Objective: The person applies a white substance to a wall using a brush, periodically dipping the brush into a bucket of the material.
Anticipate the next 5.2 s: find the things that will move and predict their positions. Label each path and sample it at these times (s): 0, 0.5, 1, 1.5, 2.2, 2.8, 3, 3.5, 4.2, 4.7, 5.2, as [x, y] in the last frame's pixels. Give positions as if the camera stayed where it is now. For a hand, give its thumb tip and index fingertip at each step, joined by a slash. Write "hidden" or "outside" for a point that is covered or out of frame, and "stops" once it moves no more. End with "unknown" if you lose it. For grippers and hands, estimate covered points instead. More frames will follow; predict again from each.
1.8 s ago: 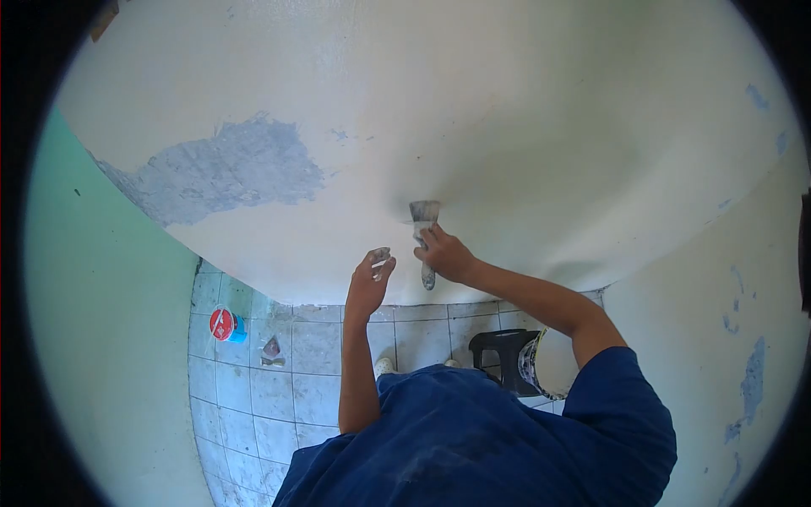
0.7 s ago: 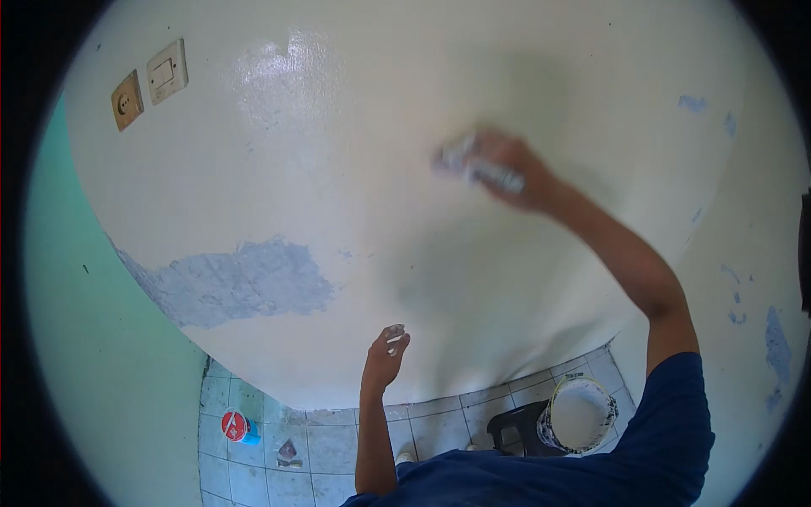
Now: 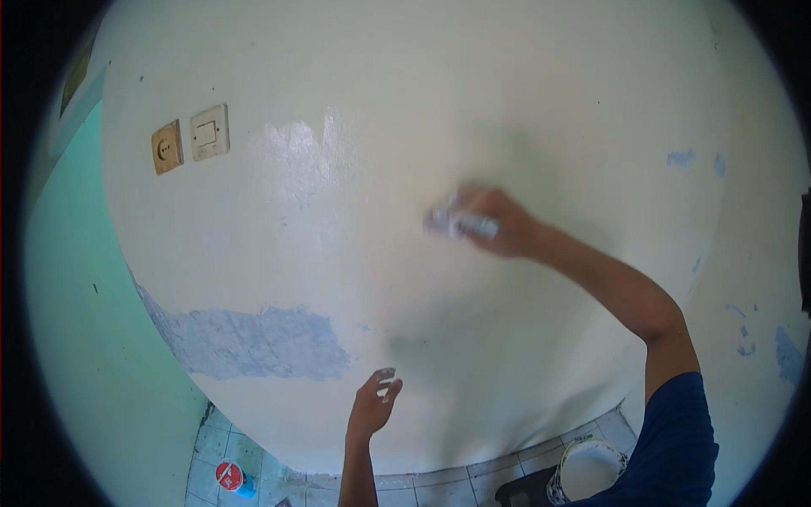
paint-covered flat brush: [456, 221] [447, 329] [416, 214] [401, 101] [326, 119] [430, 384] [535, 424] [615, 492] [586, 474] [599, 478] [612, 474]
left hand: [400, 382]/[392, 372] [391, 396]/[383, 385] [391, 378]/[381, 367] [390, 371]/[383, 360] [353, 394]/[348, 385] [347, 422]/[343, 412] [406, 430]/[404, 421] [537, 453]/[535, 453] [568, 477]/[561, 470] [571, 468]/[568, 461] [573, 440]/[569, 436]
right hand: [463, 238]/[455, 234] [453, 333]/[449, 332] [424, 237]/[420, 232] [406, 129]/[395, 122] [338, 148]/[312, 141] [433, 393]/[426, 387] [533, 430]/[539, 421] [614, 492]/[619, 490] [583, 476]/[584, 473] [602, 477]/[602, 477] [615, 473]/[616, 471]

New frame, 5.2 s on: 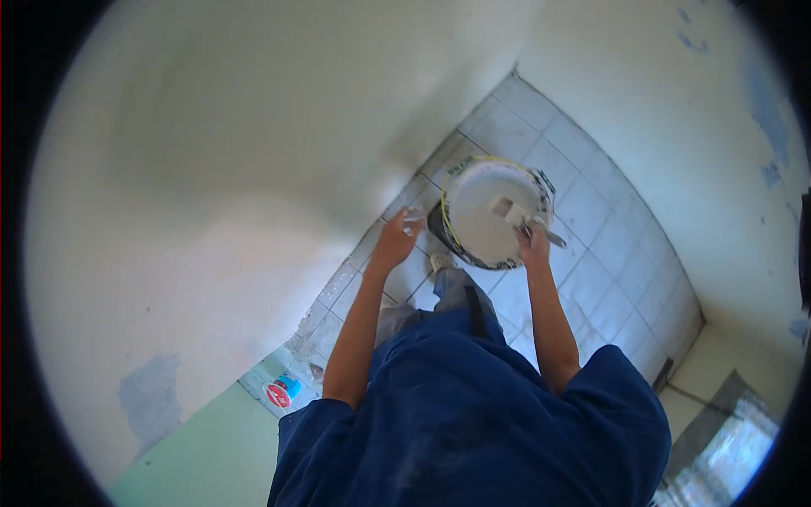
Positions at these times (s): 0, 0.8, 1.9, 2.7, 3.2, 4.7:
paint-covered flat brush: [526, 221] [311, 180] [218, 238] [227, 248] [58, 251] hidden
left hand: [422, 222]/[416, 210] [274, 269]/[269, 258] [227, 306]/[226, 291] [237, 311]/[237, 297] [226, 318]/[225, 303] [213, 327]/[211, 311]
right hand: [529, 220]/[531, 214] [319, 182]/[322, 159] [213, 237]/[224, 224] [220, 246]/[233, 231] [54, 269]/[58, 228] unknown

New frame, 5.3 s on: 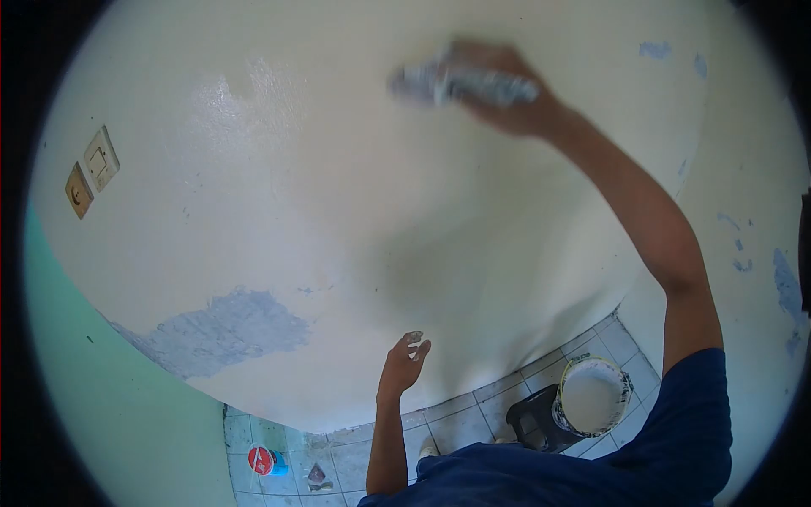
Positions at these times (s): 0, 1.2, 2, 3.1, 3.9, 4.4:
paint-covered flat brush: [456, 84] [614, 383] [592, 409] [610, 397] [536, 280] [554, 232]
left hand: [429, 343]/[419, 335] [514, 369]/[504, 363] [568, 419]/[561, 406] [542, 363]/[537, 361] [479, 349]/[476, 347] [461, 355]/[460, 352]
right hand: [459, 110]/[433, 99] [615, 381]/[617, 377] [589, 411]/[591, 406] [614, 397]/[614, 395] [537, 279]/[541, 277] [553, 227]/[562, 225]

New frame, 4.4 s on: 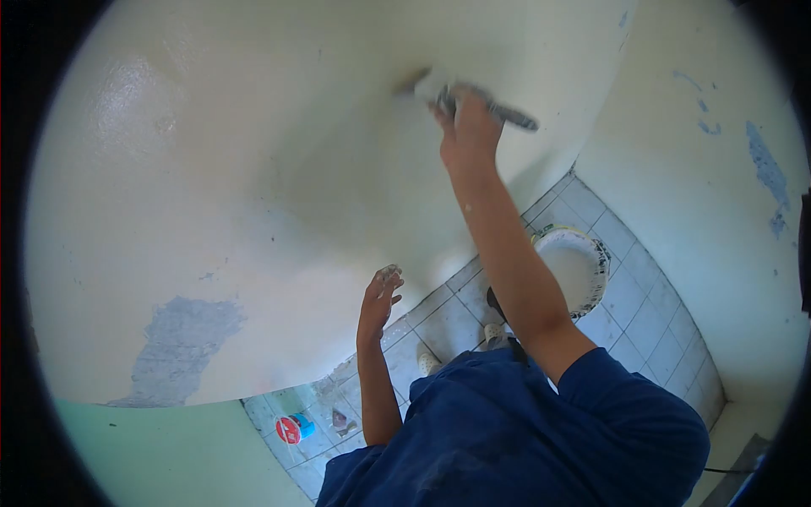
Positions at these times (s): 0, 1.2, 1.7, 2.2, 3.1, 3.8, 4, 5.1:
paint-covered flat brush: [459, 99] [425, 173] [456, 51] [481, 205] [486, 159] [406, 125] outside [272, 130]
left hand: [395, 274]/[396, 268] [411, 262]/[407, 255] [402, 260]/[397, 253] [431, 235]/[420, 225] [430, 231]/[415, 225] [418, 230]/[402, 222] [399, 233]/[382, 226] [348, 272]/[338, 263]
right hand: [455, 92]/[469, 87] [424, 166]/[435, 160] [458, 47]/[468, 41] [480, 189]/[482, 186] [489, 151]/[494, 149] [425, 141]/[419, 142] outside [291, 130]/[276, 134]

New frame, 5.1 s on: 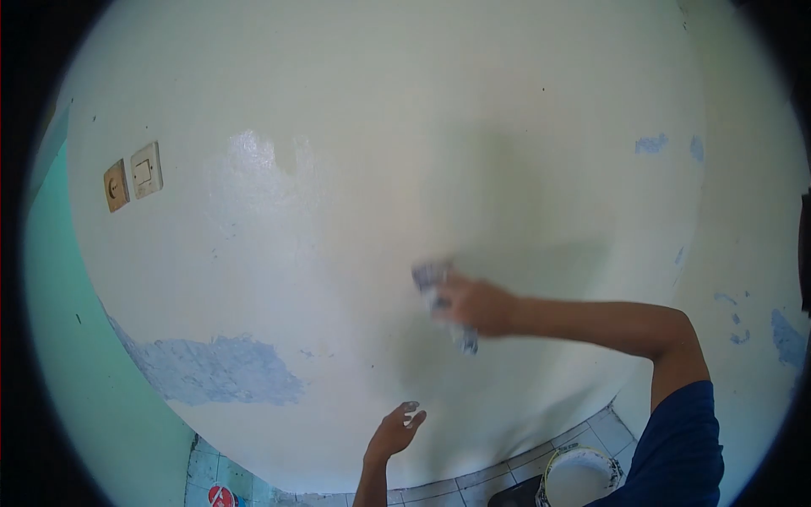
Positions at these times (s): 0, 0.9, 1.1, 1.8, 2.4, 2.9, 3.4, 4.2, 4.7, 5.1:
paint-covered flat brush: [445, 304] [429, 336] [466, 154] [411, 401] [572, 478] [599, 500] [574, 497] [601, 469] [479, 364] [443, 395]
left hand: [424, 413]/[415, 406] [393, 420]/[384, 411] [402, 418]/[394, 408] [345, 448]/[343, 442] [444, 461]/[439, 455] [553, 492]/[548, 483] [551, 495]/[544, 489] [517, 452]/[512, 446] [408, 432]/[407, 427] [389, 449]/[390, 445]
right hand: [456, 310]/[446, 307] [438, 340]/[427, 342] [451, 179]/[440, 180] [416, 409]/[407, 404] [569, 478]/[573, 474] [595, 500]/[596, 498] [571, 496]/[573, 494] [597, 468]/[598, 466] [488, 365]/[489, 360] [441, 388]/[447, 384]

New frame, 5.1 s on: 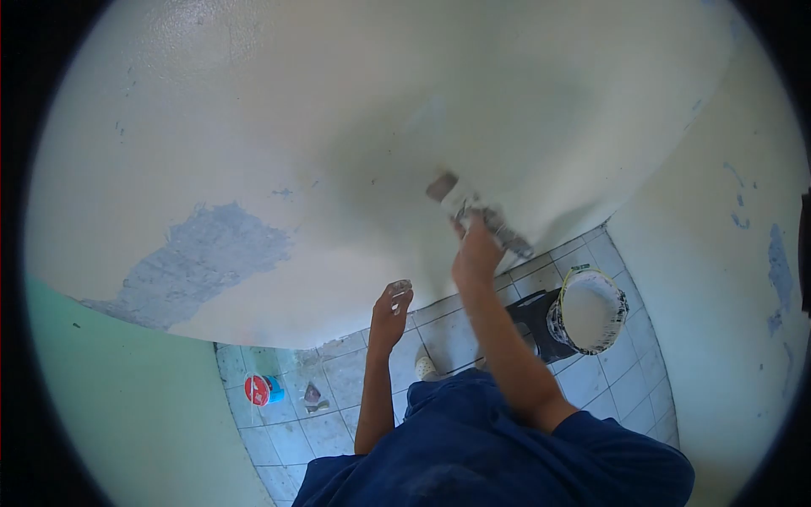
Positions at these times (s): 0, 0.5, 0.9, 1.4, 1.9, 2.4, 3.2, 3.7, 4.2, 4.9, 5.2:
paint-covered flat brush: [474, 213] [447, 226] [438, 28] [382, 193] [375, 263] [205, 124] [142, 210] [256, 294] [224, 299] [241, 295] [264, 280]
left hand: [410, 291]/[408, 284] [433, 287]/[430, 277] [427, 280]/[422, 271] [401, 292]/[396, 283] [376, 303]/[372, 293] [343, 312]/[343, 305] unknown
right hand: [471, 203]/[477, 197] [452, 228]/[444, 228] [430, 76]/[408, 67] [388, 207]/[379, 205] [380, 274]/[379, 271] [214, 152]/[198, 162] [152, 224]/[146, 236] [261, 294]/[252, 296] [229, 302]/[226, 298] [250, 303]/[245, 298] [275, 293]/[265, 292]

